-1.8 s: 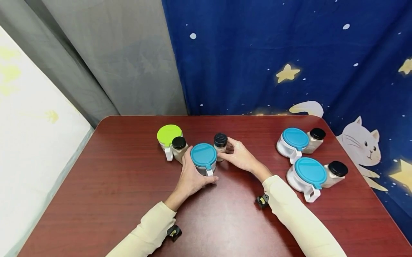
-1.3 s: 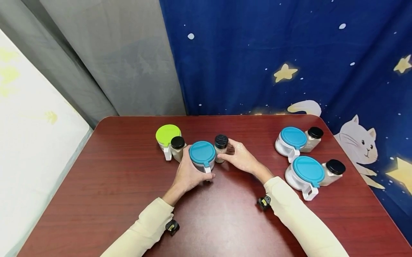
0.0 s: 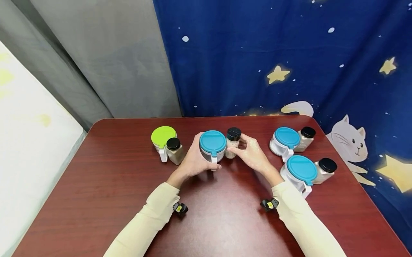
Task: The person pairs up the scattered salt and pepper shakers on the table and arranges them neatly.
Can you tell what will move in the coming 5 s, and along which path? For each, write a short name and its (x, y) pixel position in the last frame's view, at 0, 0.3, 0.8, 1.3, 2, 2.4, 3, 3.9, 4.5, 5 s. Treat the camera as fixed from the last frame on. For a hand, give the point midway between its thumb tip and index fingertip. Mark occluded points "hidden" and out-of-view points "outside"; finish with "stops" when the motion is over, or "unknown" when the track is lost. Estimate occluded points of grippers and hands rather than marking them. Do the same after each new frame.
small white jar with blue lid: (213, 145) (217, 144) (221, 142) (228, 141) (235, 139) (239, 139) (241, 141) stops
slim round shaker with black cap: (233, 141) (237, 140) (241, 138) (247, 137) (254, 137) (258, 137) (260, 138) stops
left hand: (211, 149) (214, 148) (219, 146) (225, 145) (232, 143) (235, 143) (238, 145) (241, 143) (240, 143) (237, 137)
right hand: (225, 142) (229, 142) (233, 140) (239, 139) (247, 137) (250, 138) (255, 139) (259, 136) (260, 136) (268, 127)

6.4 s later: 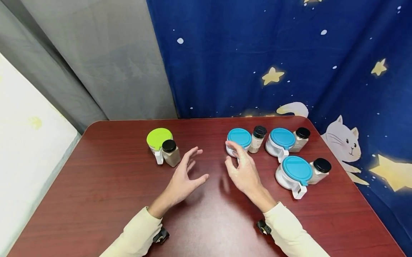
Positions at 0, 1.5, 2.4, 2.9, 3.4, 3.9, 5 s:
jar with lime green lid: (159, 142) (159, 142) (159, 141) (159, 145) (160, 149) stops
square pepper shaker with black cap: (171, 153) (171, 153) (172, 150) (178, 147) (179, 146) stops
left hand: (200, 162) (142, 149) (154, 144) (153, 147) (157, 152) (158, 153) (160, 155)
right hand: (223, 149) (182, 153) (169, 150) (176, 145) stops

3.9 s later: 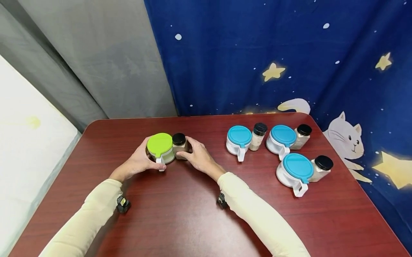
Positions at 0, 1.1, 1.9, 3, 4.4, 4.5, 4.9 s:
jar with lime green lid: (160, 148) (161, 149) (171, 159) (186, 165) (212, 171) (215, 172) (227, 172)
square pepper shaker with black cap: (180, 145) (182, 145) (193, 152) (210, 161) (236, 169) (239, 169) (251, 170)
left hand: (158, 152) (159, 154) (169, 164) (185, 171) (211, 177) (214, 177) (226, 178)
right hand: (174, 146) (177, 145) (188, 152) (204, 162) (230, 168) (233, 168) (245, 169)

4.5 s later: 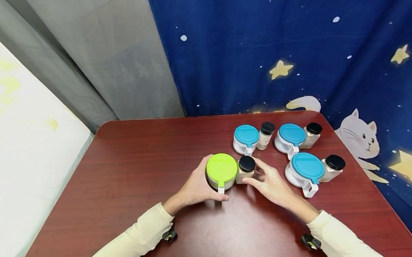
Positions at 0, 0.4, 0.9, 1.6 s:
jar with lime green lid: (221, 171) (234, 172) (246, 172) (253, 173)
square pepper shaker with black cap: (245, 169) (258, 169) (269, 169) (275, 170)
left hand: (220, 177) (232, 177) (244, 176) (249, 177)
right hand: (240, 168) (252, 169) (264, 168) (270, 167)

